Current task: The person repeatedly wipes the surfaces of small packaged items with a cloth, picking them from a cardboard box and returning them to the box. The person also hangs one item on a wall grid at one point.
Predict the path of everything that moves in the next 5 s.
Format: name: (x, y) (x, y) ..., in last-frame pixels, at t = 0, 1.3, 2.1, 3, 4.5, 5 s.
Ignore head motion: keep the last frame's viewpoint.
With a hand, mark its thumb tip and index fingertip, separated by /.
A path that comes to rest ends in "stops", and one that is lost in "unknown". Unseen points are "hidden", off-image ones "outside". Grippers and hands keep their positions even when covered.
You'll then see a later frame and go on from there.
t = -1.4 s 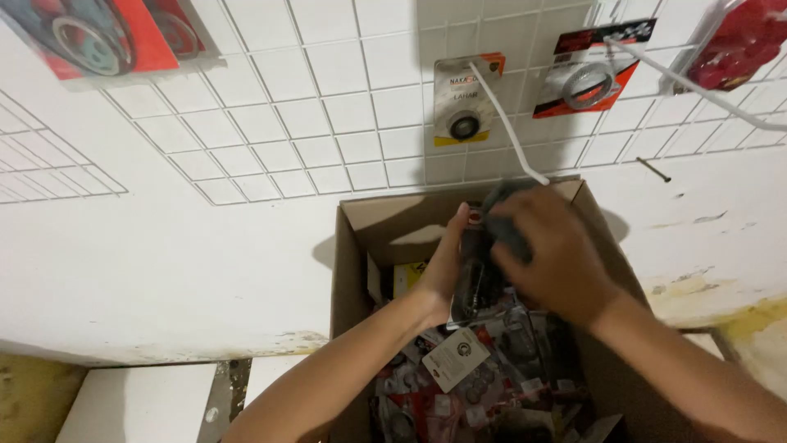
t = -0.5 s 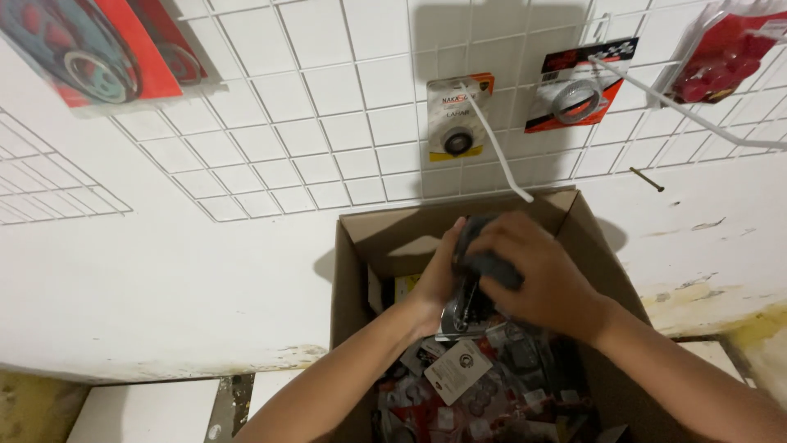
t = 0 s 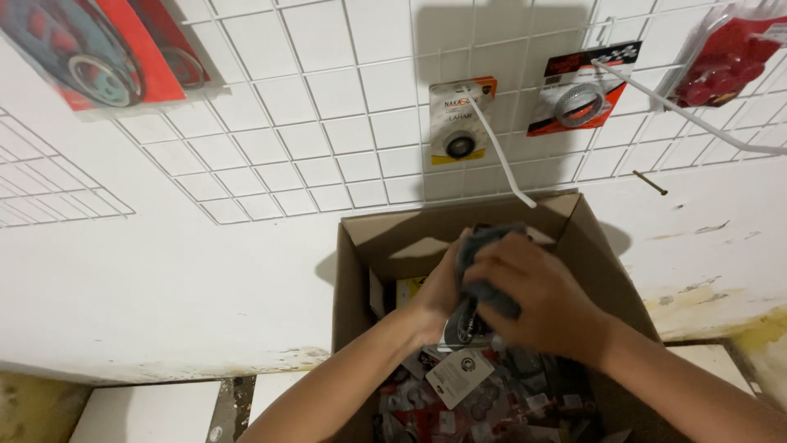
dark grey cloth: (484, 265) (473, 289) (475, 238) (459, 264) (475, 242) (508, 219)
black blister pack with red stripe and plain white back: (466, 302) (420, 237) (446, 247) (448, 229) (467, 281) (469, 272)
left hand: (464, 235)/(493, 260) (368, 208)/(434, 196) (414, 204)/(458, 205) (420, 202)/(458, 203) (456, 241)/(478, 248) (462, 249)/(481, 262)
right hand: (474, 296)/(467, 273) (469, 324)/(454, 292) (482, 265)/(466, 244) (467, 310)/(438, 296) (464, 288)/(459, 271) (496, 251)/(482, 217)

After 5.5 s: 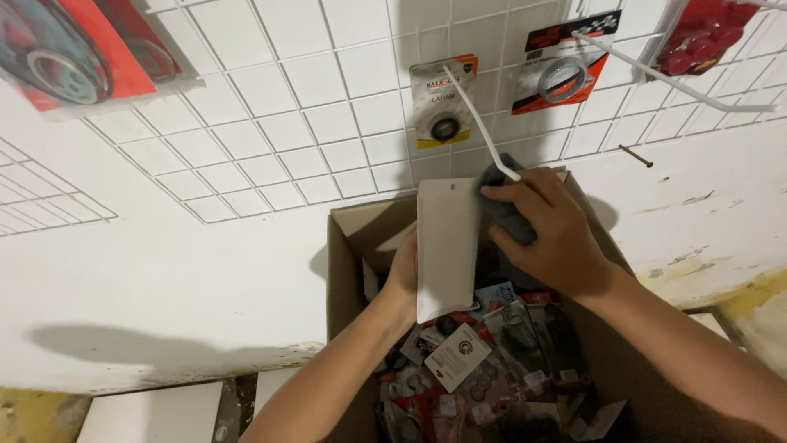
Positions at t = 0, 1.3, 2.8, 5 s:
dark grey cloth: (505, 204) (456, 241) (505, 333) (505, 333)
black blister pack with red stripe and plain white back: (446, 249) (454, 264) (466, 262) hidden
left hand: (443, 221)/(471, 233) (450, 221)/(487, 234) (451, 272)/(453, 241) unknown
right hand: (492, 222)/(484, 192) (446, 291)/(444, 281) (521, 345)/(488, 290) unknown

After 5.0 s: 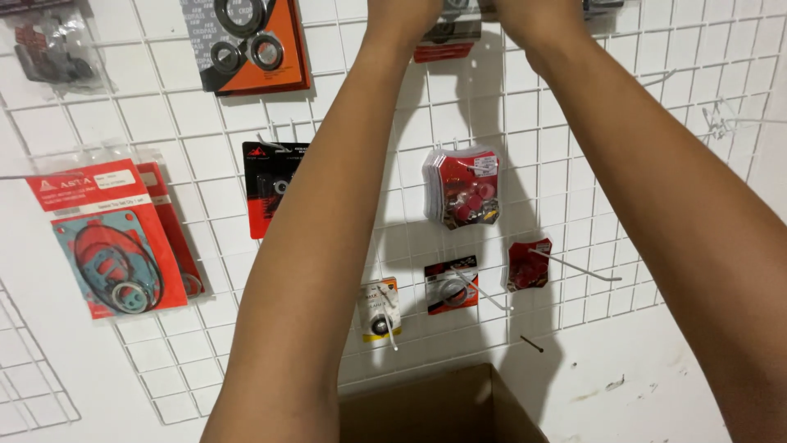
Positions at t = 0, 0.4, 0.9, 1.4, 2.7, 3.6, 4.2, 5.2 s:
black blister pack with red stripe and plain white back: (460, 15) (463, 12) (459, 32) hidden hidden hidden hidden hidden
left hand: (450, 6)/outside (447, 13)/outside (444, 39)/(440, 5) (454, 209)/(459, 157) outside outside outside outside

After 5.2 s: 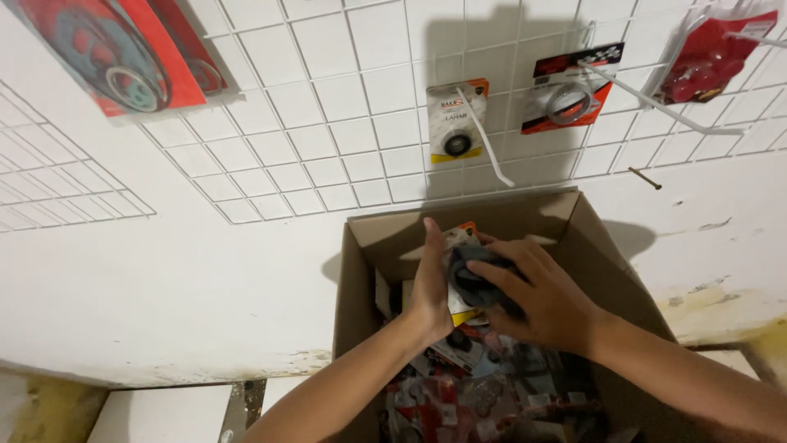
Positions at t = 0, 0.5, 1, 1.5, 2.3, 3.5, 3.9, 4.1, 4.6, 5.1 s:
dark grey cloth: (480, 276) (471, 257) (463, 269) (472, 263) (488, 246) (453, 317) (469, 296) (470, 298) (465, 287) (467, 279)
white, yellow and orange bearing pack: (462, 273) (462, 287) (461, 299) (463, 297) (467, 285) (435, 258) (455, 269) (451, 268) (461, 280) (465, 288)
left hand: (423, 223)/(487, 235) (442, 228)/(478, 248) (447, 231)/(465, 258) (470, 239)/(493, 266) (443, 227)/(476, 250) (397, 234)/(440, 226) (428, 239)/(470, 238) (420, 231)/(463, 228) (444, 229)/(480, 243) (445, 236)/(482, 253)
right hand: (483, 296)/(468, 259) (485, 279)/(464, 256) (470, 294)/(461, 270) (478, 289)/(467, 268) (501, 263)/(478, 252) (476, 342)/(453, 315) (482, 323)/(466, 302) (480, 308)/(476, 296) (467, 309)/(461, 280) (477, 300)/(461, 284)

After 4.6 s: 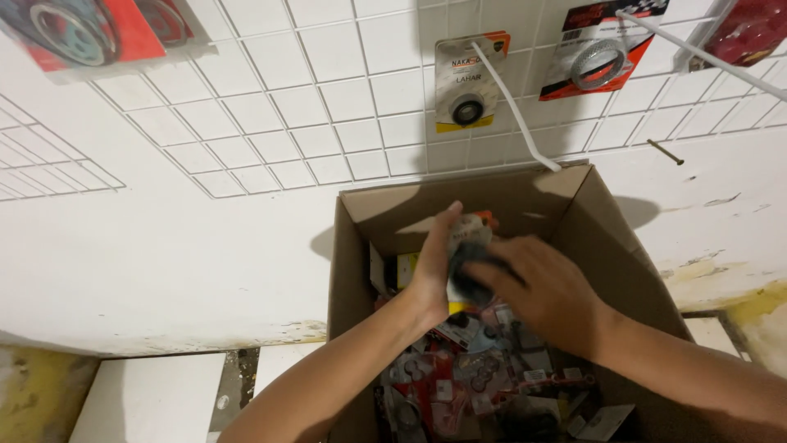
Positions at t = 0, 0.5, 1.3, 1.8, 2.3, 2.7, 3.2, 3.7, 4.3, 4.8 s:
dark grey cloth: (473, 271) (476, 261) (469, 302) (474, 290) (487, 247) (492, 232) (482, 253) (496, 241) (485, 241) (489, 249)
white, yellow and orange bearing pack: (469, 261) (472, 270) (469, 258) (482, 268) (480, 290) (481, 286) (476, 287) (460, 256) (479, 287) (459, 258)
left hand: (450, 205)/(487, 219) (451, 212)/(490, 231) (453, 212)/(492, 221) (474, 225)/(493, 248) (482, 225)/(491, 254) (470, 226)/(494, 247) (470, 222)/(494, 244) (429, 202)/(474, 219) (471, 225)/(495, 246) (409, 201)/(478, 218)
right hand: (474, 292)/(469, 262) (485, 283)/(469, 266) (478, 337)/(460, 317) (484, 309)/(472, 293) (491, 271)/(475, 259) (492, 258)/(475, 244) (481, 279)/(467, 267) (508, 251)/(485, 242) (493, 258)/(472, 248) (505, 255)/(482, 244)

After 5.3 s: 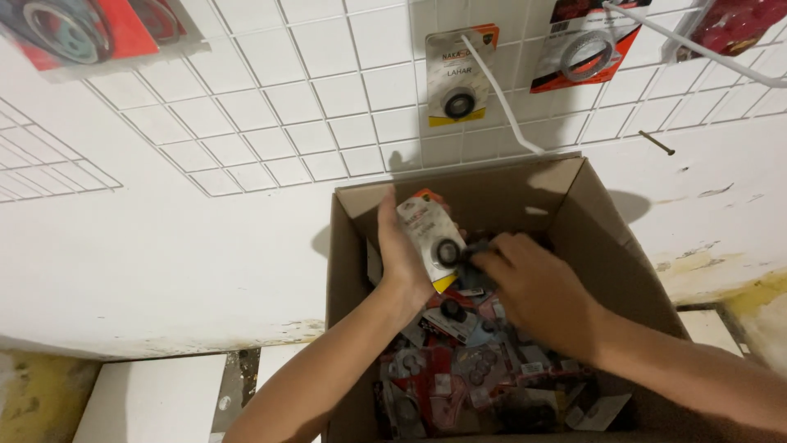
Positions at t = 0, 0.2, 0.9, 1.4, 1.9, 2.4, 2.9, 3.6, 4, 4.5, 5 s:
dark grey cloth: (475, 265) (451, 295) (471, 256) (467, 271) (497, 299) (469, 265) (461, 290) (499, 203) (497, 213) (501, 209) (501, 204)
white, yellow and orange bearing pack: (433, 240) (437, 244) (465, 258) (467, 260) (455, 248) (456, 228) (471, 238) (479, 245) (478, 247) (479, 251) (470, 241)
left hand: (388, 188)/(435, 199) (387, 202)/(433, 209) (433, 189)/(480, 226) (445, 200)/(486, 230) (408, 189)/(435, 196) (424, 195)/(476, 194) (445, 202)/(492, 204) (469, 224)/(489, 230) (466, 227)/(489, 238) (468, 226)/(488, 247) (466, 233)/(497, 235)
right hand: (501, 283)/(476, 255) (476, 318)/(451, 291) (486, 305)/(469, 260) (475, 296)/(455, 275) (466, 277)/(473, 214) (472, 285)/(465, 254) (469, 298)/(445, 284) (511, 229)/(491, 203) (503, 232)/(485, 213) (499, 232)/(491, 207) (503, 226)/(485, 208)

